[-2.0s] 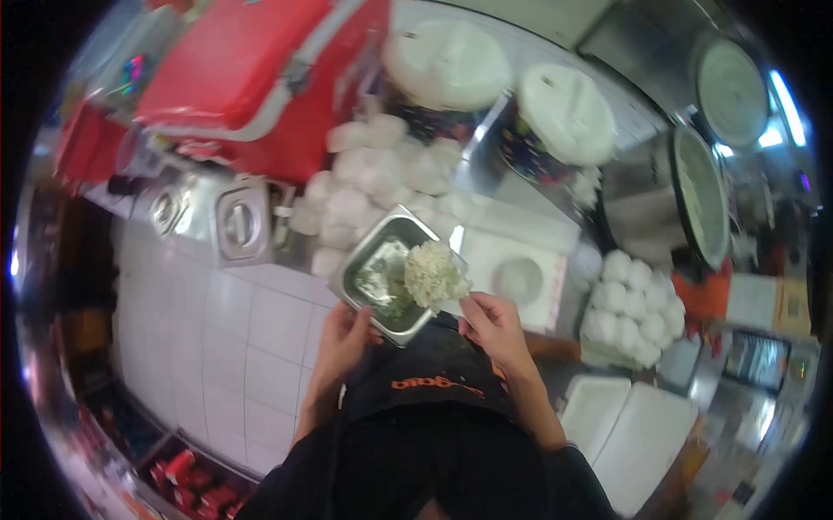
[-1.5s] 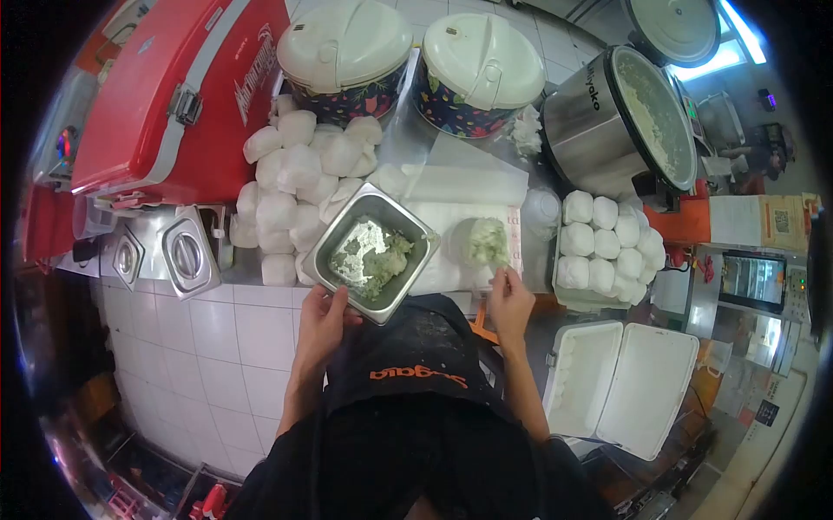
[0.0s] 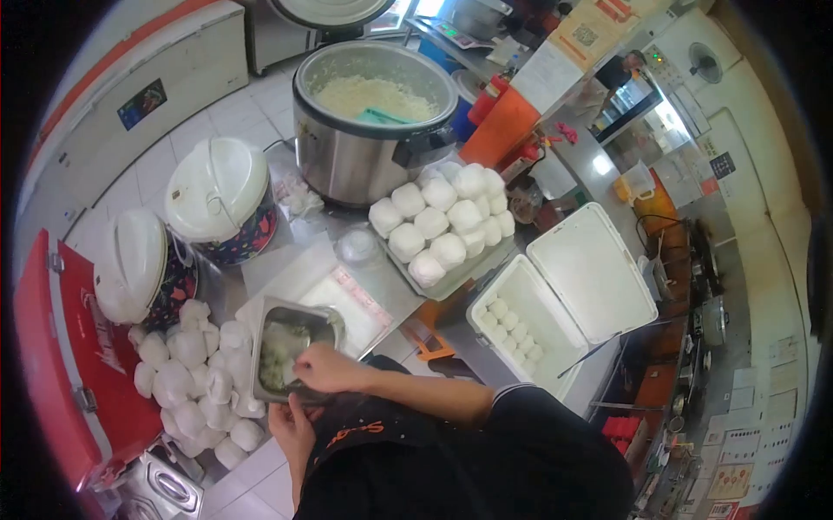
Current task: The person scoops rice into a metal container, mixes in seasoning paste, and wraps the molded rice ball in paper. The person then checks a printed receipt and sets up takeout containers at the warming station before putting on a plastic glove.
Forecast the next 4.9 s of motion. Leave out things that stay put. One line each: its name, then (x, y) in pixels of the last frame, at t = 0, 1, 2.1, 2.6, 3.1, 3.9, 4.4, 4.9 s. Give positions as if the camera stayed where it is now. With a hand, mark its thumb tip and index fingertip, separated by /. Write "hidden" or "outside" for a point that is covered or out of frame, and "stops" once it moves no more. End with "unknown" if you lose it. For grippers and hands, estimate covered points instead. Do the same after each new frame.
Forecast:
square steel food pan: (297, 348) (241, 374) (209, 398) (205, 421) (224, 484) outside (137, 509) (138, 499)
white rice paddle: (294, 363) (336, 317) (319, 335) (319, 338) (226, 461) outside hidden hidden
left hand: (291, 395)/(295, 393) (264, 403)/(268, 399) (238, 425)/(244, 418) (236, 436)/(238, 425) (247, 481)/(248, 471) outside (159, 506)/(162, 502) (247, 506)/(243, 513)
right hand: (297, 368)/(305, 370) (360, 332)/(358, 325) (334, 346)/(334, 336) (336, 352)/(335, 340) (252, 461)/(241, 443) (247, 515)/(247, 500) (312, 332)/(305, 317) (309, 363)/(305, 314)

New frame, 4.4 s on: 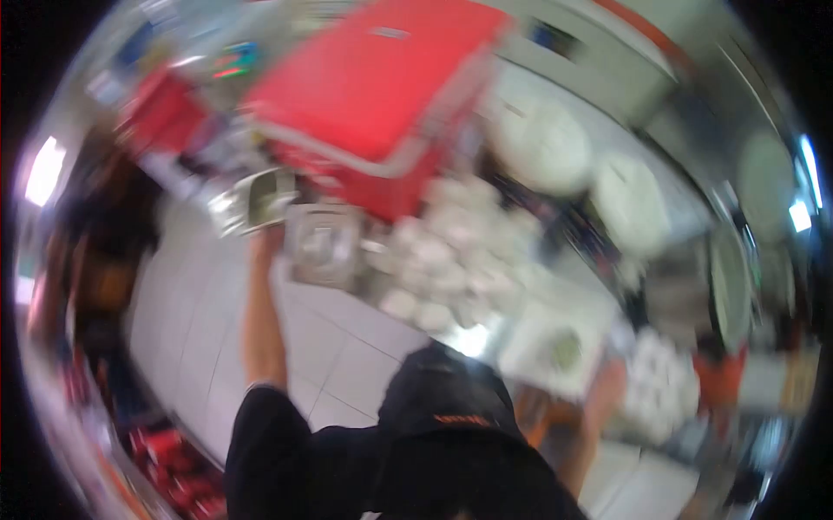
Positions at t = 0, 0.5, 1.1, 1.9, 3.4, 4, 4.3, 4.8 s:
plastic rice mold cup: (562, 350) (564, 348) (586, 384) (634, 396) (582, 335) (611, 378) stops
white wrapping paper sheet: (575, 292) (575, 292) (575, 292) (584, 299) (544, 347) (546, 347) (545, 351) (542, 341)
seasoned rice ball: (562, 350) (559, 348) (577, 385) (623, 398) (555, 339) stops
left hand: (269, 223)/(275, 226) (367, 347)/(355, 343) (601, 351)/(596, 364) (587, 302)/(587, 293) (517, 375)/(529, 368) (541, 364)/(548, 361) (540, 359)/(544, 356) (533, 328)/(524, 336)
right hand: (608, 360)/(612, 348) (551, 359)/(590, 339) (621, 383)/(609, 367) (653, 397)/(645, 377) (578, 335)/(592, 323) (613, 400)/(604, 387) (581, 386)/(595, 375) (591, 353)/(584, 355)

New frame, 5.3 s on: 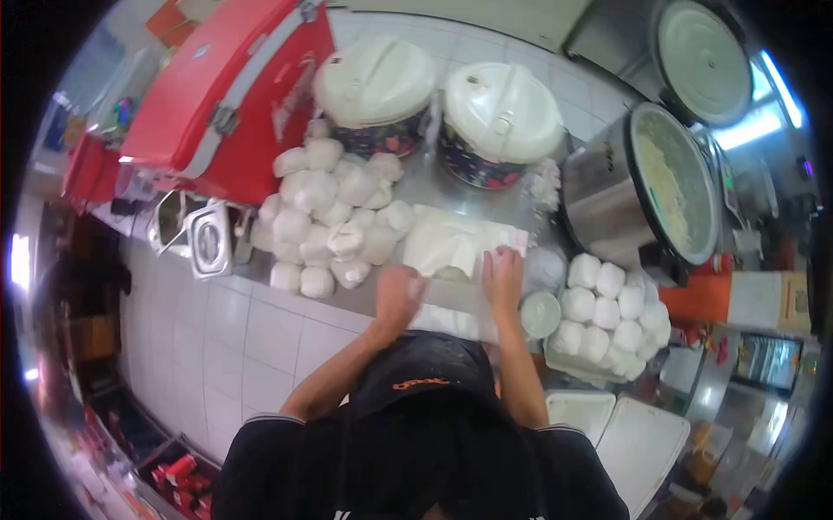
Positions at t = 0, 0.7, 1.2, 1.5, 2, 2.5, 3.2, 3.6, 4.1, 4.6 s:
white wrapping paper sheet: (452, 292) (421, 310) (464, 293) (480, 304) (472, 297) (466, 291) (498, 337) (509, 353) (324, 486) outside
seasoned rice ball: (450, 279) (451, 284) (451, 288) (451, 290) (450, 287) (451, 288) (463, 314) (469, 334) (339, 462) outside
left hand: (424, 283)/(419, 273) (441, 314)/(451, 300) (441, 316)/(454, 298) (416, 299)/(423, 293) (426, 277)/(428, 264) (424, 287)/(427, 279) (441, 292)/(444, 277) (448, 318)/(445, 308) (376, 449)/(353, 418) outside
right hand: (488, 255)/(499, 252) (455, 298)/(450, 283) (451, 310)/(454, 288) (477, 316)/(480, 308) (468, 297)/(469, 281) (467, 293)/(467, 282) (463, 323)/(459, 299) (456, 346)/(455, 331) (361, 421)/(319, 376) outside/(271, 519)

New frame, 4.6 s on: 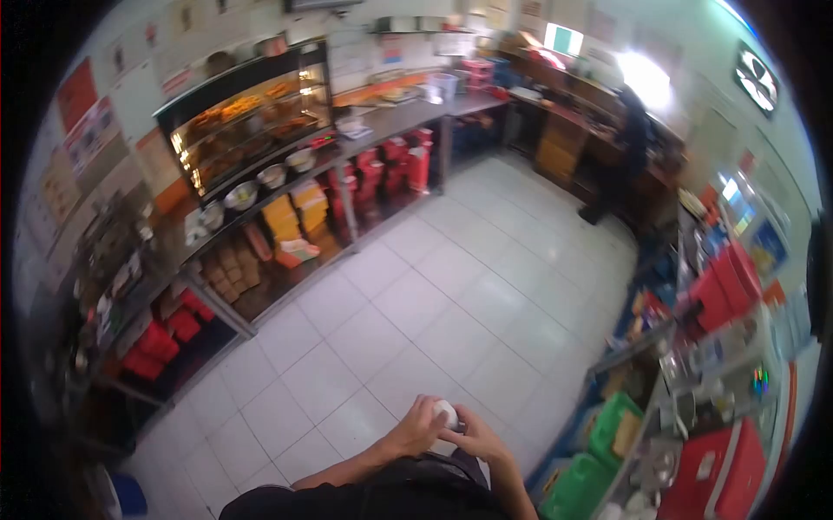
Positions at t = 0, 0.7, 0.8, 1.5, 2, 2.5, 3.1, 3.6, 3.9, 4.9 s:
white wrapping paper sheet: (445, 415) (416, 171) (410, 165) (380, 106) (383, 109) (377, 103) stops
seasoned rice ball: (445, 415) (416, 171) (410, 165) (380, 106) (383, 109) (377, 103) stops
left hand: (449, 417)/(443, 403) (345, 296)/(344, 301) (340, 314)/(338, 319) (324, 169)/(323, 170) (334, 198)/(337, 200) (307, 49)/(300, 46) (310, 51)/(305, 48) (311, 51)/(307, 49) (311, 52)/(309, 51) (311, 54)/(310, 58)
right hand: (441, 431)/(440, 416) (419, 167)/(420, 174) (411, 162)/(412, 166) (379, 104)/(381, 106) (387, 108)/(390, 110) (357, 88)/(357, 94) (367, 119)/(366, 124) (353, 128)/(355, 131) stops

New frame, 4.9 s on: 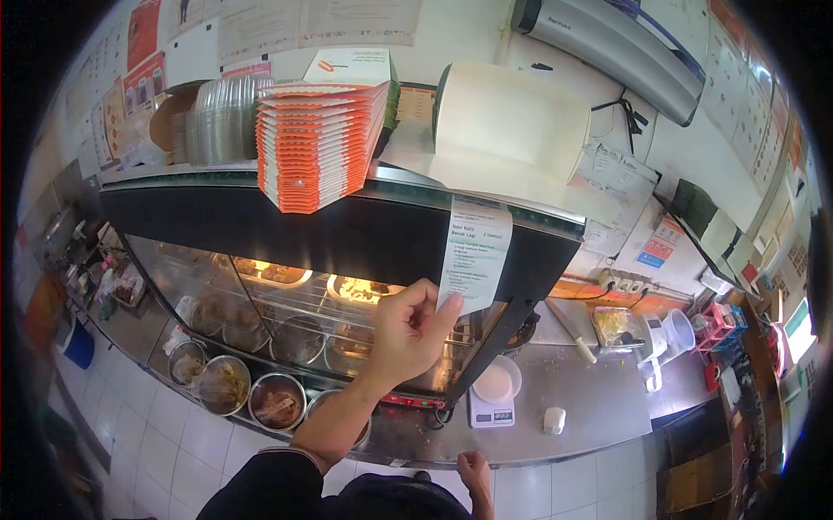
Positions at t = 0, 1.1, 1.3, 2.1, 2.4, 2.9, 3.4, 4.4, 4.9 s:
printed order receipt: (475, 253) (478, 252) (477, 250) (471, 248) (478, 231) stops
paper takeout box: hidden hidden hidden hidden hidden (499, 162) (507, 155) (530, 131) (572, 414)
paper takeout box: hidden hidden hidden hidden hidden (495, 156) (527, 155) (548, 112) (584, 414)
left hand: (458, 301)/(442, 320) (459, 297)/(433, 326) (458, 295)/(430, 324) (436, 289)/(438, 314) (441, 297)/(429, 315) (462, 353)/(436, 372) (510, 212)/(507, 191) (528, 197)/(506, 176) (504, 489)/(513, 438)
right hand: (461, 457)/(465, 458) (465, 455)/(468, 456) (464, 454)/(467, 455) (460, 454)/(462, 456) (487, 421)/(481, 432) (556, 184)/(551, 174) (545, 157)/(542, 141) (592, 146)/(598, 144) (570, 450)/(570, 456)

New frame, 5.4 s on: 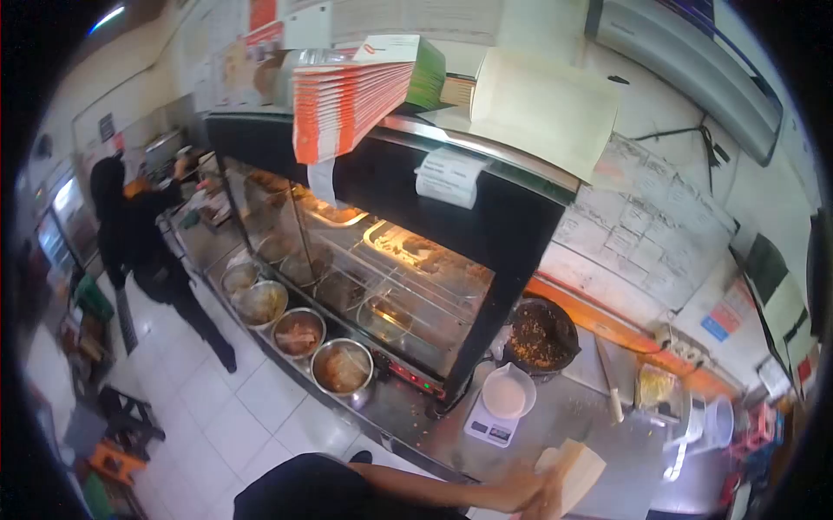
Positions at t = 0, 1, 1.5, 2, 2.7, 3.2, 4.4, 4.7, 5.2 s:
white wrapping paper sheet: hidden (543, 470) (545, 459) (636, 478) hidden hidden hidden hidden hidden
seasoned rice ball: hidden (543, 470) (545, 459) (636, 478) hidden hidden hidden hidden hidden
printed order receipt: (449, 175) (449, 175) (449, 175) (449, 175) (449, 175) (463, 181) (467, 224) stops
paper takeout box: (568, 476) (597, 451) (597, 451) (593, 449) (576, 452) stops
paper takeout box: (575, 476) (612, 473) (610, 467) stops
left hand: (542, 491)/(546, 467) (566, 456)/(566, 439) (562, 475)/(563, 451) (599, 452)/(604, 421) (530, 375)/(529, 380) (431, 163)/(447, 146) (414, 162)/(420, 177) (412, 160)/(419, 175) (423, 177)/(431, 168)
right hand: (543, 484)/(550, 471) (646, 476)/(652, 473) (632, 491)/(632, 486) (650, 472)/(650, 471) (643, 447)/(640, 443) (429, 227)/(474, 200) (430, 245)/(438, 228) (425, 243)/(449, 226) (430, 242)/(448, 231)

